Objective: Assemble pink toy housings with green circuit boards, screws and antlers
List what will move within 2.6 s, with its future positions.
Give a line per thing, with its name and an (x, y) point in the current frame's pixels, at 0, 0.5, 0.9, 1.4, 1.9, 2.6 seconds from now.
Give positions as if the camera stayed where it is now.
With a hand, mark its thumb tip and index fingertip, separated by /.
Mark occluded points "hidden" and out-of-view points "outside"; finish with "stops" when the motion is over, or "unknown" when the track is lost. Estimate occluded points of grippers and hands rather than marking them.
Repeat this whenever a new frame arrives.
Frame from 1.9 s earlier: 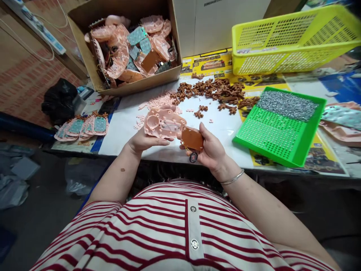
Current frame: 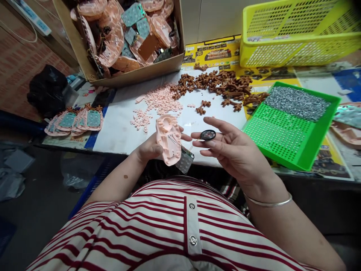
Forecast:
pink toy housing: (169, 139) (181, 153) (181, 153) (182, 156) (183, 157) (181, 150)
small round black speaker: (208, 135) (190, 139) (190, 140) (195, 137) (197, 139) (223, 156)
left hand: (162, 150)/(182, 132) (176, 166)/(194, 139) (173, 165)/(197, 142) (175, 169)/(196, 147) (177, 176)/(194, 144) (174, 164)/(198, 139)
right hand: (203, 141)/(202, 121) (193, 143)/(191, 134) (197, 145)/(192, 137) (201, 144)/(195, 137) (203, 145)/(196, 139) (226, 164)/(225, 155)

